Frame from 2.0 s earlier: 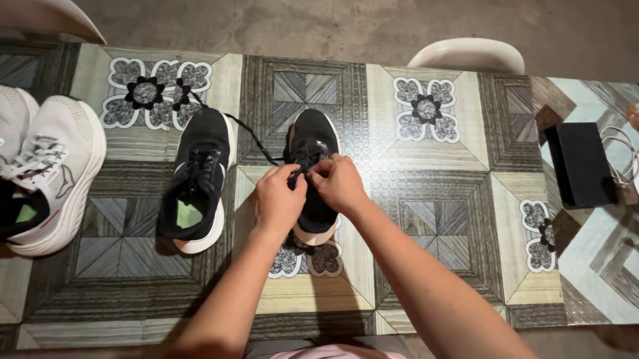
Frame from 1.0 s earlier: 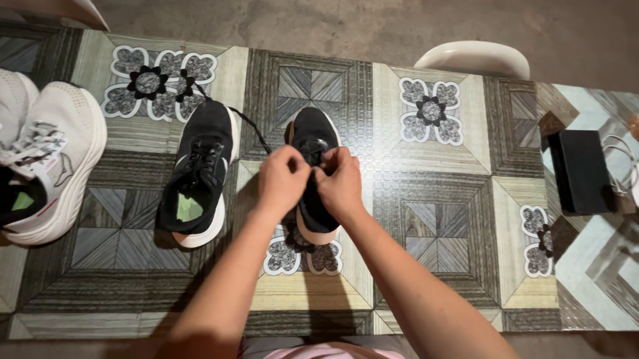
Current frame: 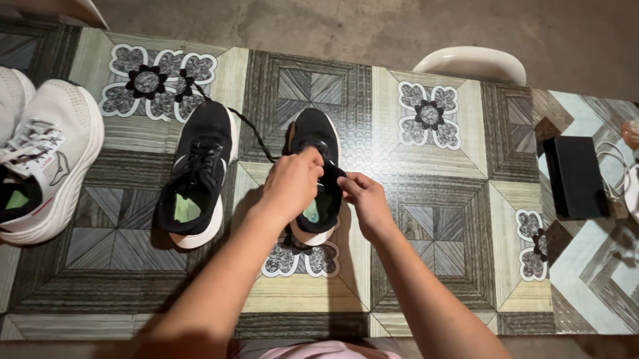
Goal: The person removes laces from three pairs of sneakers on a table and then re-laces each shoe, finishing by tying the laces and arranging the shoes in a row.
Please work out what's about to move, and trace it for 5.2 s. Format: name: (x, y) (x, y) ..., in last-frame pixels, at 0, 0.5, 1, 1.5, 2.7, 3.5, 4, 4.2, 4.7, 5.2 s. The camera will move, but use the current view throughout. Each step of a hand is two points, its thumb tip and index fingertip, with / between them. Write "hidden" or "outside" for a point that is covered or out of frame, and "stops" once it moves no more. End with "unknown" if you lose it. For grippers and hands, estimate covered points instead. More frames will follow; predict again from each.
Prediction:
black sneaker: (315, 177) (311, 176) (312, 176) (311, 179) (303, 184) (308, 180) (308, 180) (306, 179) (304, 178) (315, 184)
black shoelace: (321, 165) (322, 163) (329, 166) (337, 172) (229, 153) (314, 162) (314, 160) (315, 158) (316, 156) (374, 152)
left hand: (315, 167)/(316, 163) (327, 172)/(324, 177) (297, 185)/(286, 161) (301, 170)/(285, 150) (54, 106)/(42, 94) (308, 159)/(309, 161) (307, 164)/(310, 161) (311, 158)/(311, 158) (306, 175)/(281, 158) (304, 177)/(285, 166)
right hand: (340, 179)/(335, 178) (340, 180)/(333, 175) (365, 162)/(359, 165) (377, 167)/(377, 166) (312, 165)/(318, 168) (323, 160)/(321, 166) (323, 159)/(319, 164) (321, 158)/(316, 158) (337, 138)/(334, 144) (504, 80)/(501, 80)

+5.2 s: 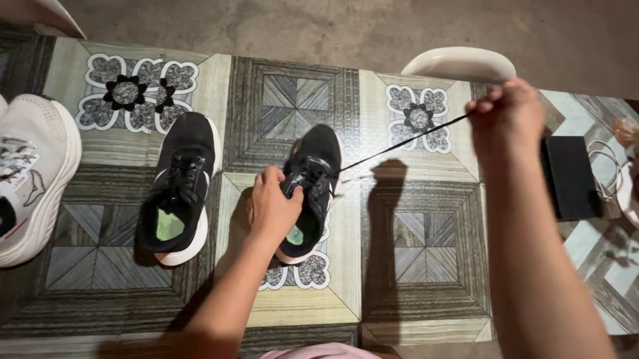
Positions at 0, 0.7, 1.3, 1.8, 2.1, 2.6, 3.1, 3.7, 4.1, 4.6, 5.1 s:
black shoelace: (369, 159) (306, 174) (300, 169) (287, 167) (250, 157) (314, 172) (319, 171) (322, 172) (328, 164) (347, 173) (309, 179)
left hand: (299, 186)/(279, 175) (300, 171)/(296, 174) (293, 176)/(296, 177) (242, 134)/(246, 138) (126, 88)/(128, 87) (311, 175)/(313, 172) (316, 177)/(312, 166) (317, 179)/(323, 167) (321, 185)/(319, 163) (293, 197)/(288, 188) (294, 194)/(290, 184)
right hand: (500, 85)/(497, 85) (310, 179)/(313, 178) (306, 179)/(308, 179) (309, 191)/(328, 183) (312, 187)/(323, 188) (333, 172)/(326, 179) (329, 172)/(325, 184) (331, 178)/(325, 180) (334, 172)/(332, 178) (446, 126)/(442, 127) (313, 189)/(313, 187)

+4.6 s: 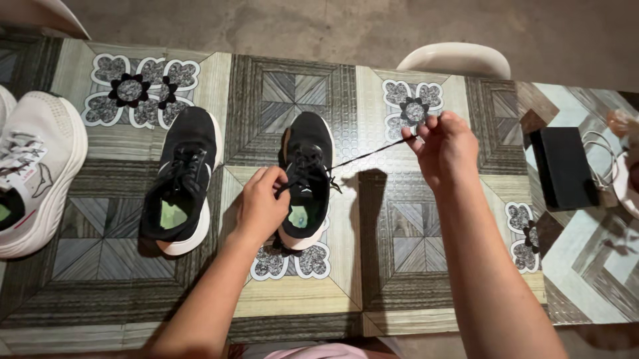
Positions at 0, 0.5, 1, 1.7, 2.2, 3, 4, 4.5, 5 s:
black shoelace: (341, 165) (304, 170) (297, 169) (286, 162) (299, 175) (310, 154) (307, 169) (308, 176) (312, 167)
left hand: (288, 188)/(283, 180) (290, 186)/(286, 177) (285, 182)/(288, 178) (228, 133)/(233, 134) (200, 142)/(207, 144) (306, 147)/(312, 151) (276, 157)/(274, 157) (294, 180)/(292, 179) (307, 164)/(311, 173)
right hand: (436, 116)/(432, 117) (309, 180)/(309, 179) (301, 176)/(302, 174) (345, 186)/(340, 165) (347, 174)/(344, 176) (316, 149)/(308, 151) (347, 170)/(346, 168) (320, 189)/(322, 187) (327, 168)/(322, 173)

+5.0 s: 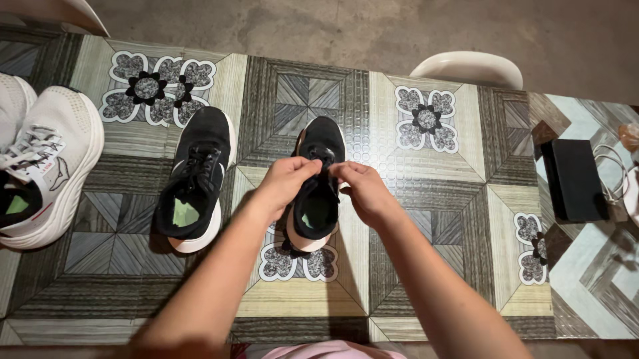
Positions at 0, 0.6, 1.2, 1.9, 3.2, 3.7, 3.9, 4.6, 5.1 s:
black sneaker: (316, 183) (317, 181) (318, 183) (317, 182) (316, 184) (318, 185) (318, 184) (318, 181) (296, 179)
black shoelace: (323, 168) (323, 162) (320, 169) (323, 164) (321, 166) (324, 168) (324, 167) (321, 172) (302, 167)
left hand: (318, 164)/(322, 173) (320, 166)/(321, 165) (306, 161)/(312, 159) (323, 170)/(317, 166) (316, 173)/(316, 171) (318, 171)/(320, 173) (311, 167)/(311, 169) (293, 171)/(292, 170) (178, 199)/(165, 190)
right hand: (338, 169)/(333, 174) (332, 164)/(329, 161) (336, 178)/(334, 174) (332, 165)/(328, 160) (324, 178)/(329, 172) (327, 176)/(332, 169) (329, 175)/(335, 173) (339, 189)/(348, 181) (317, 204)/(317, 198)

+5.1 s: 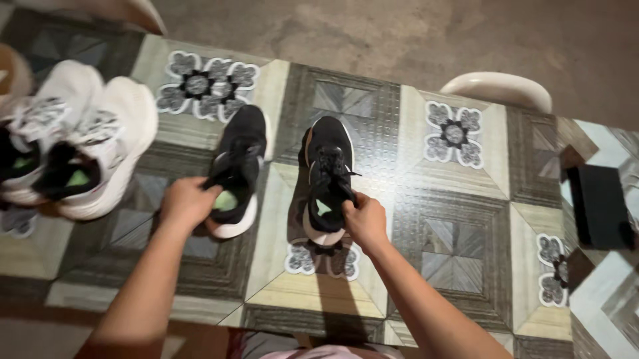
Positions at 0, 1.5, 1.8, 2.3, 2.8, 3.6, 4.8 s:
black sneaker: (329, 179) (276, 180) (276, 180) (279, 181) (285, 186) (285, 182) (269, 188)
white sneaker: (103, 148) (129, 162) (155, 159) (186, 168) (196, 169) stops
white sneaker: (48, 128) (72, 146) (100, 158) (135, 157) (145, 165) stops
tan and cream sneaker: (10, 82) (10, 82) (10, 82) (10, 82) outside (22, 150) (46, 178)
left hand: (221, 192)/(208, 183) (101, 186)/(81, 178) (139, 188)/(130, 181) (158, 181)/(149, 182) outside outside (52, 217)/(42, 198)
right hand: (348, 203)/(348, 198) (251, 199)/(279, 201) (255, 198)/(278, 201) (258, 199)/(279, 200) (263, 207)/(287, 210) (261, 202)/(285, 204) (243, 213)/(263, 203)

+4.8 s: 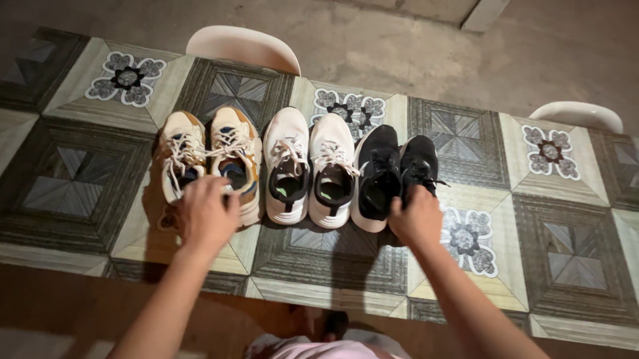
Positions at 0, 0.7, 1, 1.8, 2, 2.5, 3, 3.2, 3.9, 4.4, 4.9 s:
black sneaker: (418, 177) (429, 178) (437, 182) (442, 186) (442, 188) (436, 180) (428, 183) stops
black sneaker: (376, 177) (384, 165) (384, 164) (392, 170) (393, 171) (395, 165) (390, 169) stops
white sneaker: (332, 170) (332, 170) (332, 170) (332, 170) (332, 170) (332, 170) (340, 161) (340, 155) (343, 161) stops
white sneaker: (287, 166) (287, 166) (287, 166) (287, 166) (287, 166) (287, 166) (294, 151) (292, 149) (292, 154) stops
tan and cream sneaker: (182, 160) (194, 167) stops
left hand: (243, 194)/(233, 178) (383, 220)/(391, 200) (380, 228)/(388, 216) (383, 238)/(387, 228) (386, 239)/(389, 227) (393, 222)/(394, 209) (315, 200)/(314, 178) (301, 201)/(306, 183) (300, 227)/(307, 209) (304, 235)/(311, 216) (305, 215)/(311, 198)
right hand: (392, 200)/(405, 193) (396, 224)/(398, 201) (398, 235)/(398, 213) (401, 251)/(400, 224) (402, 250)/(401, 224) (409, 224)/(403, 205) (357, 203)/(356, 185) (338, 201)/(336, 192) (336, 228)/(336, 213) (336, 235)/(336, 217) (337, 212)/(337, 201)

